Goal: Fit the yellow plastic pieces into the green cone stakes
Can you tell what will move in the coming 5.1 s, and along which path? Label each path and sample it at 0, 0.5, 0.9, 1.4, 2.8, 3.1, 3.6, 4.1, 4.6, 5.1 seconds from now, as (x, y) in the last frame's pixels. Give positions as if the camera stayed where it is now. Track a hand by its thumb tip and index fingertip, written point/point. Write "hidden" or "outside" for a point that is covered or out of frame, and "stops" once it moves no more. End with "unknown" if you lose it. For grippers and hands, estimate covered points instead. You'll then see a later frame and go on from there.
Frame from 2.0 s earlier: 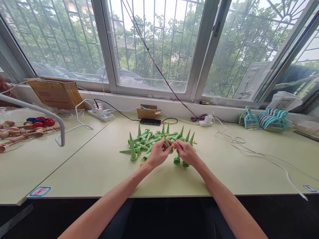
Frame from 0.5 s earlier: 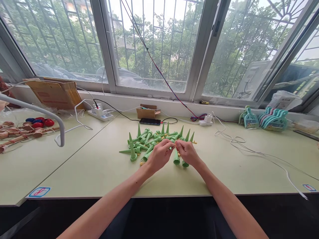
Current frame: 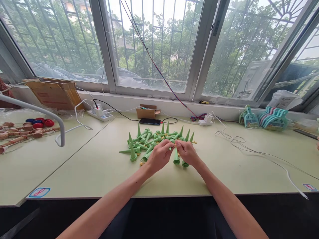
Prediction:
left hand: (173, 148)/(176, 148) (172, 147)/(176, 148) (172, 147)/(175, 149) (173, 147)/(176, 149) (174, 148)/(176, 150) (173, 149)/(176, 149) (170, 150)/(177, 150) (169, 150)/(176, 151) (173, 146)/(175, 145) (172, 146)/(174, 142)
right hand: (176, 141)/(182, 150) (175, 142)/(178, 150) (175, 143)/(179, 151) (175, 142)/(178, 151) (175, 143)/(180, 151) (176, 142)/(180, 151) (176, 142)/(182, 151) (175, 141)/(183, 151) (177, 140)/(182, 149) (177, 141)/(177, 143)

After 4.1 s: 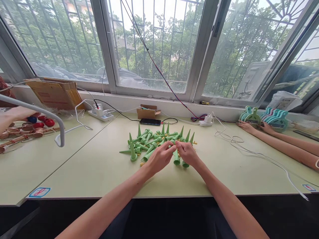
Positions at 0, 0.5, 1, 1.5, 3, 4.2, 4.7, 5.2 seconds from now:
green cone stake: (171, 145) (171, 145) (170, 144) (172, 147) (188, 129) hidden hidden hidden
left hand: (170, 150)/(177, 151) (173, 146)/(176, 145) (172, 146)/(175, 142) (167, 150)/(175, 144) (175, 155)/(177, 158) (175, 157)/(176, 161) stops
right hand: (176, 141)/(183, 151) (177, 140)/(182, 150) (177, 141)/(178, 144) (172, 153)/(173, 147) (194, 127)/(192, 129) (191, 122)/(193, 132) stops

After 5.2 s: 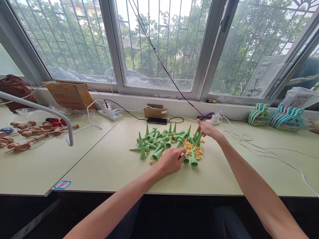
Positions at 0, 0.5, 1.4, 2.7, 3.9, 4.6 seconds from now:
left hand: (183, 155)/(185, 159) (183, 155)/(185, 159) (180, 146)/(181, 142) (180, 142)/(177, 143) (175, 137)/(172, 141) (176, 138)/(173, 142)
right hand: (196, 119)/(199, 133) (194, 132)/(198, 133) (185, 124)/(187, 128) (185, 139)/(184, 140) (181, 135)/(181, 137) (183, 141)/(185, 143)

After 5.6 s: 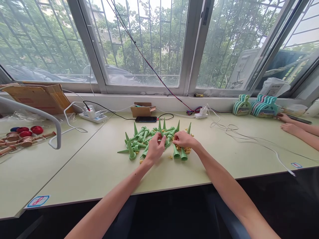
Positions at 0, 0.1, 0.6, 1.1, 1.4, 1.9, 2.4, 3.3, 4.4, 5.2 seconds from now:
green cone stake: (176, 152) (176, 152) (173, 155) (174, 153) (175, 158) (174, 162) (172, 160) (175, 151) stops
green cone stake: hidden hidden hidden hidden hidden hidden hidden hidden (156, 130) (162, 134)
left hand: (167, 136)/(164, 140) (168, 136)/(164, 141) (177, 153)/(170, 154) (179, 150)/(169, 152) (180, 156)/(172, 156) (181, 159)/(173, 160) (177, 158)/(169, 159) (163, 133)/(161, 137) (161, 133)/(161, 135) (162, 137)/(164, 136)
right hand: (175, 142)/(177, 144) (175, 141)/(177, 143) (174, 139)/(175, 140) (173, 136)/(174, 137) (172, 134)/(174, 135) (172, 135)/(173, 136) (172, 135)/(173, 137) (171, 133)/(173, 134) (164, 136)/(165, 138) (165, 135)/(165, 138)

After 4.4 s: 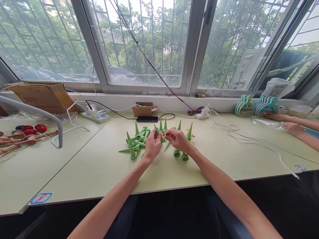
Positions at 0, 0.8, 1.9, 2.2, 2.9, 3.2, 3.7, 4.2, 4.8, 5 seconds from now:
green cone stake: (157, 130) (162, 134) (166, 129) stops
left hand: (162, 132)/(162, 135) (163, 137)/(165, 136) (165, 133)/(171, 129) (167, 130)/(171, 126) (164, 125)/(164, 128) (166, 126)/(166, 130) (169, 130)/(167, 130) (169, 134)/(169, 131) (170, 134)/(170, 131) (169, 130)/(168, 127)
right hand: (165, 136)/(166, 138) (166, 135)/(166, 138) (169, 130)/(169, 134) (172, 128)/(171, 131) (171, 128)/(170, 132) (170, 130)/(169, 133) (172, 129)/(172, 134) (172, 129)/(175, 136) stops

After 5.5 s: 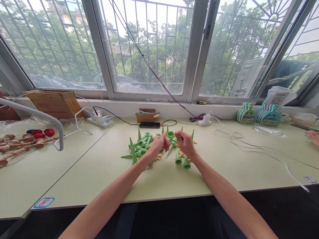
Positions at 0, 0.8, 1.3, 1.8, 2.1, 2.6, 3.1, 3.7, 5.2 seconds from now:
left hand: (168, 132)/(168, 145) (174, 137)/(171, 144) (173, 140)/(170, 143) (170, 141)/(171, 140) (169, 141)/(172, 140) (171, 140)/(173, 138) (168, 135)/(168, 133) (171, 134)/(169, 138) (173, 142)/(173, 142)

